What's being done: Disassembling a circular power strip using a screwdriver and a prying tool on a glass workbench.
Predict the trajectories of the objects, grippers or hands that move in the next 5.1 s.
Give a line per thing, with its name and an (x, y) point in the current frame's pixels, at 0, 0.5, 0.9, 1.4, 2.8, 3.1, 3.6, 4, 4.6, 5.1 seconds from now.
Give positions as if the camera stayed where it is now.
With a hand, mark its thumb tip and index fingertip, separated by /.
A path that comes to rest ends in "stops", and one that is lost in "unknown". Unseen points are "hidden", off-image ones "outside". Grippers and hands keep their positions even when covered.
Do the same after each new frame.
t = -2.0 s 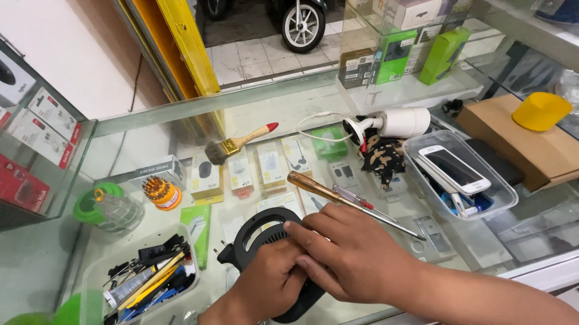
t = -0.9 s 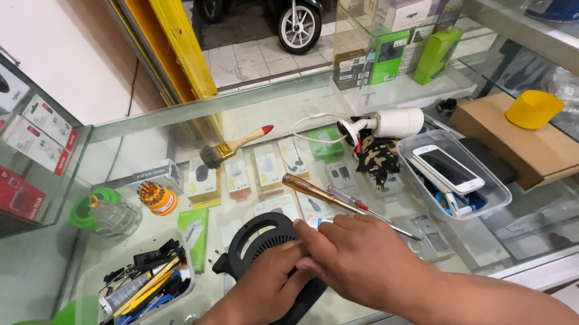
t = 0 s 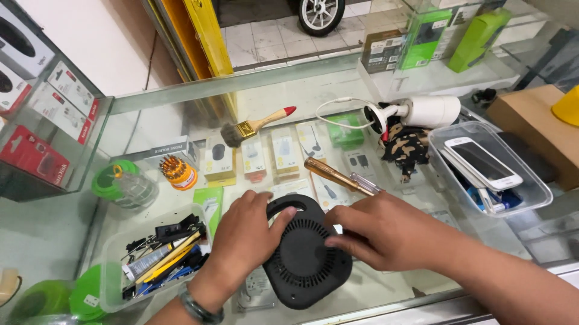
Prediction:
black round power strip reel: (305, 251) (287, 179) (283, 170) (280, 168) (282, 171) (279, 168) (275, 168) (279, 170) (284, 173) (288, 177)
black precision screwdriver with pink cap: hidden (436, 154) (368, 157) (365, 154) (365, 170) (367, 165) (374, 165) (374, 171) (364, 169) (361, 171)
left hand: (292, 210)/(269, 195) (244, 170)/(238, 167) (230, 178)/(231, 169) (222, 183)/(224, 167) (229, 187)/(226, 173) (219, 184)/(221, 170) (209, 187)/(219, 167) (216, 190)/(220, 172) (231, 191)/(228, 175) (238, 190)/(232, 175)
right hand: (329, 244)/(330, 228) (420, 146)/(438, 147) (375, 168)/(382, 157) (371, 159)/(372, 148) (363, 172)/(363, 164) (366, 172)/(368, 161) (377, 173)/(382, 161) (372, 172)/(375, 163) (365, 175)/(364, 167) (364, 175)/(362, 169)

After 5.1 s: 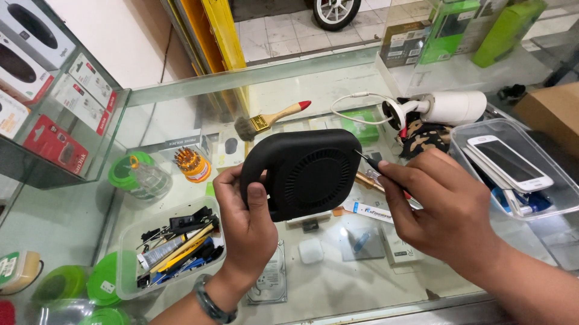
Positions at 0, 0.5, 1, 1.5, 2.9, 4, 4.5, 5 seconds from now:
black round power strip reel: (303, 174) (323, 230) (308, 237) (301, 247) (312, 249) (314, 249) stops
black precision screwdriver with pink cap: (382, 170) (376, 211) (353, 219) hidden hidden hidden hidden hidden
left hand: (253, 185)/(247, 171) (285, 188)/(284, 204) (271, 206)/(257, 211) (334, 212)/(335, 219) (332, 201)/(339, 216) (343, 197)/(343, 209) (338, 205)/(344, 215) (345, 211)/(346, 221)
right hand: (384, 174)/(383, 168) (364, 178)/(375, 185) (344, 202)/(369, 215) (315, 207)/(338, 202) (319, 191)/(304, 170) (326, 183)/(311, 162) (326, 183)/(311, 162) (321, 186)/(308, 163)

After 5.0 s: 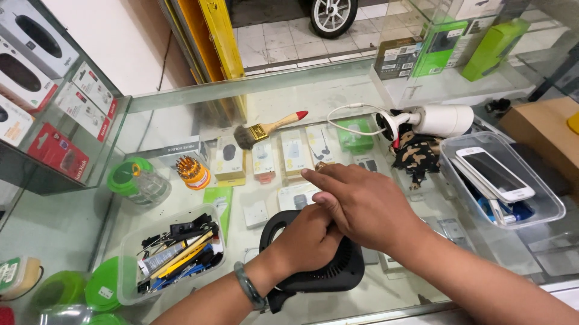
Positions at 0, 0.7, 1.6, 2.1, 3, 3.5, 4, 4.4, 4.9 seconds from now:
black precision screwdriver with pink cap: hidden hidden hidden hidden (338, 201) (327, 209) (342, 198) (328, 208) (330, 208)
left hand: (341, 220)/(343, 230) (335, 210)/(333, 226) (334, 209)/(338, 215) (328, 214)/(339, 225) (334, 212)/(347, 213) (336, 214)/(339, 211) (342, 208)/(347, 200) (345, 214)/(341, 182) (341, 217)/(343, 197)
right hand: (319, 197)/(306, 173) (315, 197)/(306, 173) (313, 201)/(303, 174) (319, 201)/(308, 169) (333, 203)/(337, 192) (332, 205)/(335, 190) (342, 203)/(342, 185) (336, 207)/(333, 186) (335, 216)/(326, 193)

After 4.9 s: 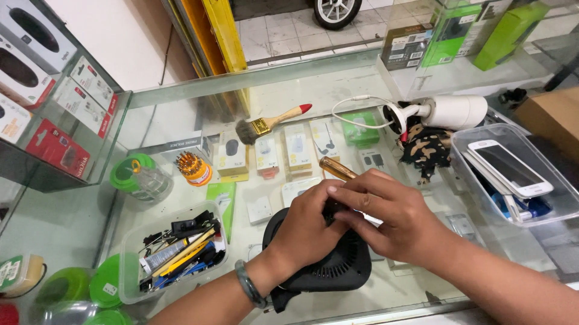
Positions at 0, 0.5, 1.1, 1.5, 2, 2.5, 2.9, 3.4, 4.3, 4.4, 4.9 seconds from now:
black round power strip reel: (318, 255) (319, 257) (319, 256) (319, 256) (319, 255) (320, 255) (319, 256) (319, 254) (322, 252) (320, 250) (331, 225)
black precision screwdriver with pink cap: (335, 206) (342, 200) (335, 206) hidden hidden hidden hidden hidden (366, 160) (361, 183) (363, 189)
left hand: (346, 214)/(348, 193) (336, 205)/(350, 196) (351, 210)/(348, 204) (345, 206)/(352, 198) (340, 209)/(351, 207) (355, 215)/(345, 213) (343, 209)/(351, 201) (345, 212)/(351, 206) (331, 315)/(339, 207) (326, 305)/(335, 204) (348, 256)/(309, 166)
right hand: (340, 214)/(330, 190) (349, 199)/(335, 181) (344, 216)/(331, 192) (357, 195)/(336, 180) (361, 195)/(336, 194) (354, 203)/(330, 202) (342, 215)/(331, 190) (354, 202)/(331, 191) (367, 168)/(350, 136) (345, 193)/(329, 168) (363, 257)/(335, 155)

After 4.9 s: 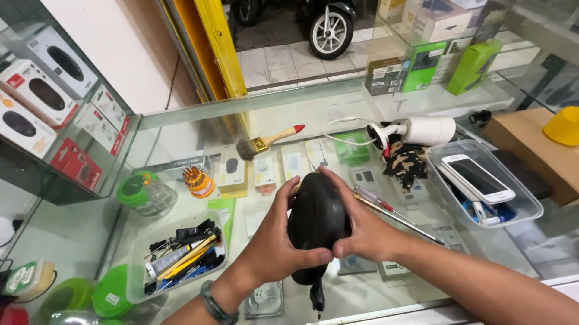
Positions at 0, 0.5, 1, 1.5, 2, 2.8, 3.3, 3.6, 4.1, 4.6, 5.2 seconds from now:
black round power strip reel: (317, 227) (318, 226) (307, 226) (328, 149) (315, 158) (294, 184) (265, 190) (273, 192) (274, 193) (310, 233) (305, 249)
black precision screwdriver with pink cap: (346, 197) (344, 201) (349, 192) (378, 162) (370, 177) (343, 215) (362, 156) (357, 177) (366, 183) stops
clear-handled screwdriver with red collar: (373, 198) (373, 198) (373, 198) (373, 198) (373, 198) (373, 198) (373, 198) (373, 198) (356, 196) (368, 180) (354, 198)
left hand: (331, 253)/(298, 178) (328, 259)/(300, 173) (297, 247)/(317, 190) (249, 191)/(270, 159) (268, 190)/(262, 158) (233, 185)/(252, 161) (243, 188)/(241, 169) (247, 190)/(244, 168) (246, 194)/(251, 165) (292, 218)/(293, 205) (315, 239)/(306, 193)
right hand: (340, 249)/(320, 168) (327, 256)/(318, 171) (333, 200)/(324, 180) (368, 155)/(358, 165) (357, 168)/(346, 172) (321, 216)/(326, 182) (363, 161)/(362, 154) (360, 179)/(359, 166) (353, 207)/(356, 200) (378, 177)/(373, 162) (370, 193)/(350, 201)

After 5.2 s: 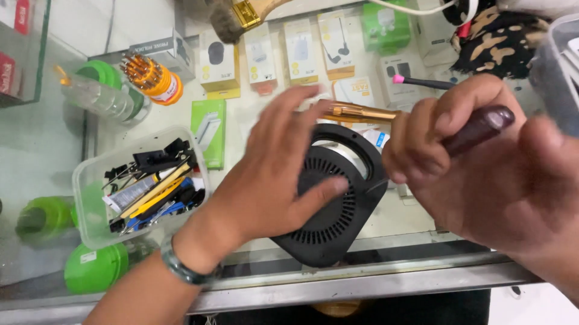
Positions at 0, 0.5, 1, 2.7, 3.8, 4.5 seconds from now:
black round power strip reel: (327, 194) (332, 175) (335, 175) (321, 183) stops
clear-handled screwdriver with red collar: (470, 132) (380, 169) (377, 191) (275, 124) (330, 148) (429, 122)
left hand: (346, 183)/(334, 102) (343, 175)/(348, 132) (343, 175)/(347, 133) (308, 136)/(318, 144) (303, 130)/(311, 122) (335, 185)/(340, 107)
right hand: (535, 127)/(450, 135) (410, 169)/(393, 155) (412, 198)/(389, 185) (563, 39)/(541, 37) (362, 157)/(369, 145) (456, 122)/(488, 42)

